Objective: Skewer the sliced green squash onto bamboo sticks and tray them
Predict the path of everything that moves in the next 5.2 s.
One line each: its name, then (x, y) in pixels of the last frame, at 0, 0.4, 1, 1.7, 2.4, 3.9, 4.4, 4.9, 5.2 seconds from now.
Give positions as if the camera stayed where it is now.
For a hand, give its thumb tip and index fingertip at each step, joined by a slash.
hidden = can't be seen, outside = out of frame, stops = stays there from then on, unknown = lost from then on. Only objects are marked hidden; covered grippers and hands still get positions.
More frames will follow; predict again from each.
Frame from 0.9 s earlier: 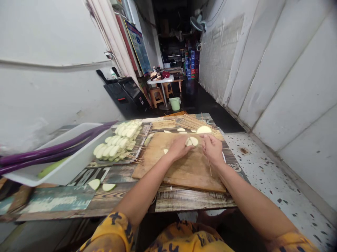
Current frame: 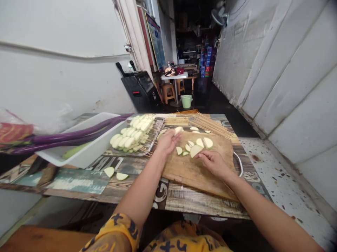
pair of bamboo skewers: (205, 160) (206, 160) (207, 158) (211, 161) (219, 160) (211, 160) (205, 161) stops
large half-moon squash slice: (196, 150) (196, 149) (197, 149) (199, 144) (206, 140) (199, 144) (196, 148) stops
half-moon squash slice: (179, 130) (183, 132) (186, 132) (196, 137) (200, 132) (197, 140) (178, 127) (182, 128) (183, 128)
left hand: (175, 130)/(177, 129) (181, 132)/(181, 131) (185, 133)/(185, 133) (194, 135)/(196, 135) (196, 137)/(196, 130) (196, 134)/(199, 135) (176, 129)/(179, 128) (180, 130)/(182, 129) (182, 129)/(183, 129)
right hand: (199, 156)/(195, 159) (200, 155)/(196, 158) (200, 153)/(197, 158) (202, 150)/(200, 154) (210, 144)/(207, 149) (204, 149)/(198, 152) (200, 156)/(197, 161) (200, 155)/(196, 158) (201, 155)/(196, 158)

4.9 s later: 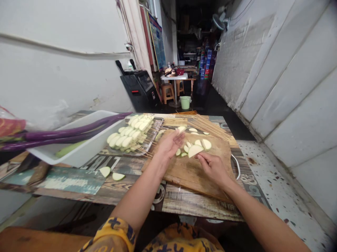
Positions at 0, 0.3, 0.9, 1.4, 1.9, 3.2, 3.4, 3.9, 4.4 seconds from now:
pair of bamboo skewers: (204, 162) (204, 162) (206, 162) (205, 165) (204, 165) (215, 155) (215, 154) (206, 159) (203, 163)
large half-moon squash slice: (195, 150) (195, 149) (197, 149) (194, 151) (195, 151) (210, 140) (209, 140) (198, 147) (195, 151)
half-moon squash slice: (181, 129) (182, 129) (186, 130) (184, 135) (185, 137) (207, 132) (206, 132) (193, 140) (189, 144)
pale squash slice: (186, 148) (186, 148) (186, 148) hidden hidden (186, 148) (185, 146) (178, 130) (179, 130)
left hand: (179, 131)/(181, 130) (181, 130)/(182, 130) (185, 133)/(187, 133) (183, 132)/(185, 132) (185, 133)/(186, 134) (191, 153)/(185, 151) (187, 151)/(186, 145) (177, 131)/(176, 130) (179, 131)/(179, 128)
right hand: (199, 157)/(194, 160) (199, 156)/(194, 159) (200, 156)/(196, 160) (198, 156)/(194, 161) (199, 157)/(194, 161) (211, 145)/(206, 149) (210, 146)/(205, 149) (202, 153)/(197, 157) (199, 156)/(194, 160)

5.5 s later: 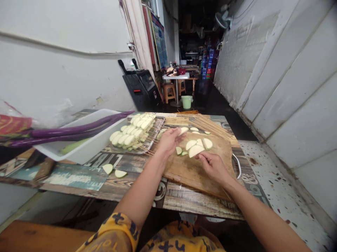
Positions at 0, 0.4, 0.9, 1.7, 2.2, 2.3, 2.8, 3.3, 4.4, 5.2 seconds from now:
pair of bamboo skewers: (204, 161) (206, 163) (204, 162) (204, 165) (204, 163) (204, 162) (211, 154) (211, 155) (221, 152) (222, 152)
large half-moon squash slice: (196, 150) (196, 150) (195, 150) (195, 151) (195, 150) (196, 149) (207, 141) (207, 141) (218, 135) (220, 135)
half-moon squash slice: (191, 144) (191, 144) (190, 144) (190, 145) (191, 144) (191, 143) (203, 134) (203, 134) (217, 128) (218, 128)
pale squash slice: (183, 130) (185, 131) (185, 132) (187, 135) (190, 138) (191, 137) (202, 128) (202, 129) (216, 122) (218, 122)
small squash wedge: (200, 143) (200, 143) (200, 143) (200, 143) (200, 143) (200, 143) (200, 143) (200, 143) (191, 135) (191, 145)
left hand: (181, 130)/(182, 129) (184, 131)/(184, 131) (184, 129)/(183, 131) (186, 133)/(186, 133) (190, 134)/(190, 136) (192, 134)/(192, 137) (185, 140)/(183, 136) (180, 156)/(179, 147) (193, 139)/(192, 129) (189, 146)/(190, 145)
right hand: (200, 157)/(195, 160) (199, 154)/(196, 160) (198, 157)/(194, 160) (197, 156)/(193, 161) (197, 155)/(194, 159) (197, 155)/(194, 159) (208, 147)/(204, 151) (207, 147)/(203, 150) (219, 141)/(213, 143) (220, 140)/(214, 143)

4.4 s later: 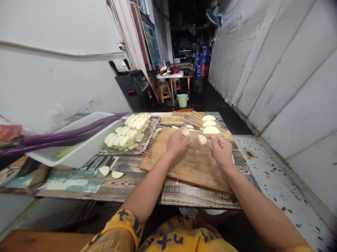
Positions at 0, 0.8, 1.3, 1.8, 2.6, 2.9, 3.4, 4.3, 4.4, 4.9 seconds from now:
pair of bamboo skewers: (214, 146) (215, 146) (215, 146) (212, 148) (208, 148) (208, 147) (202, 141) (203, 147) stops
large half-moon squash slice: (211, 130) (213, 130) (215, 130) (209, 133) (205, 134) (204, 134) (198, 131) (198, 137) stops
half-moon squash slice: (210, 123) (211, 124) (213, 123) (207, 127) (203, 128) (202, 127) (194, 124) (192, 125) stops
pale squash slice: (209, 118) (211, 118) (213, 117) (206, 122) (202, 122) (200, 122) (193, 118) (191, 119) stops
pale half-moon squash slice: hidden (192, 129) hidden hidden (192, 146) stops
small squash wedge: (185, 132) (186, 141) (187, 141) (187, 141) hidden hidden hidden hidden hidden hidden
left hand: (188, 135)/(187, 126) (184, 142)/(185, 142) (197, 128)/(192, 126) unknown
right hand: (212, 136)/(207, 139) (213, 135)/(208, 138) (215, 135)/(209, 137) (210, 138)/(204, 141) (207, 139)/(202, 143) (205, 139)/(201, 143) (202, 142)/(197, 145) (200, 143)/(197, 147) stops

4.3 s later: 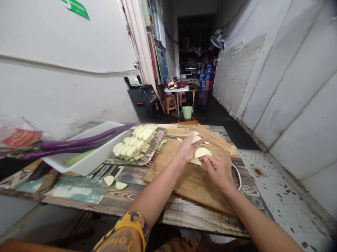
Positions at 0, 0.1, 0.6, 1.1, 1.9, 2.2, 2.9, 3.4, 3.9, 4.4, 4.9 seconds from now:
pair of bamboo skewers: (207, 162) (206, 162) (206, 162) (204, 163) (215, 158) (216, 158) (202, 165) (202, 165) (203, 166) (202, 167) (201, 164)
large half-moon squash slice: (203, 152) (202, 152) (203, 153) (199, 155) (212, 147) (212, 146) (197, 158) stops
half-moon squash slice: (196, 139) (197, 139) (198, 141) (195, 148) (209, 141) (209, 140) (191, 152) stops
pale squash slice: (195, 134) (193, 134) (194, 134) (192, 137) (207, 135) (207, 134) (188, 148) stops
pale half-moon squash slice: (196, 162) (196, 162) (196, 162) (196, 162) (196, 162) (199, 159) (177, 136) (178, 137) (180, 138) stops
left hand: (194, 131)/(199, 135) (195, 133)/(198, 135) (200, 135)/(202, 138) (189, 130)/(194, 132) (199, 161)/(200, 154) (197, 160)/(197, 156) (175, 135)/(176, 134) (177, 135)/(178, 134) (180, 137)/(180, 136) (182, 134)/(181, 135) (182, 136)/(181, 137)
right hand: (204, 158)/(201, 162) (204, 159)/(200, 162) (204, 159)/(200, 162) (202, 160)/(199, 165) (213, 153)/(208, 155) (213, 152)/(208, 155) (201, 164)/(197, 167) (201, 164)/(197, 167) (199, 162)/(198, 168) (199, 162)/(196, 168) (199, 166)/(198, 169)

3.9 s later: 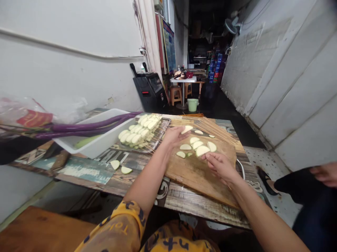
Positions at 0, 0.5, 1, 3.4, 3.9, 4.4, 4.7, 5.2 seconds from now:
pair of bamboo skewers: (207, 159) (207, 160) (205, 157) (212, 149) (213, 146) (216, 146) stops
large half-moon squash slice: (203, 150) (201, 151) (202, 151) (209, 141) (211, 140) (214, 139) stops
half-moon squash slice: (197, 145) (197, 144) (198, 144) (206, 134) (208, 133) (212, 132) stops
pale squash slice: (194, 140) (194, 140) (195, 139) (204, 129) (207, 127) (211, 127) stops
pale half-moon squash slice: (187, 129) (189, 128) (189, 129) (202, 122) (207, 119) (210, 117) stops
right hand: (205, 154)/(202, 160) (204, 154)/(201, 160) (204, 158)/(203, 161) (211, 151)/(207, 151) (214, 149)/(209, 150) (217, 148)/(212, 149) stops

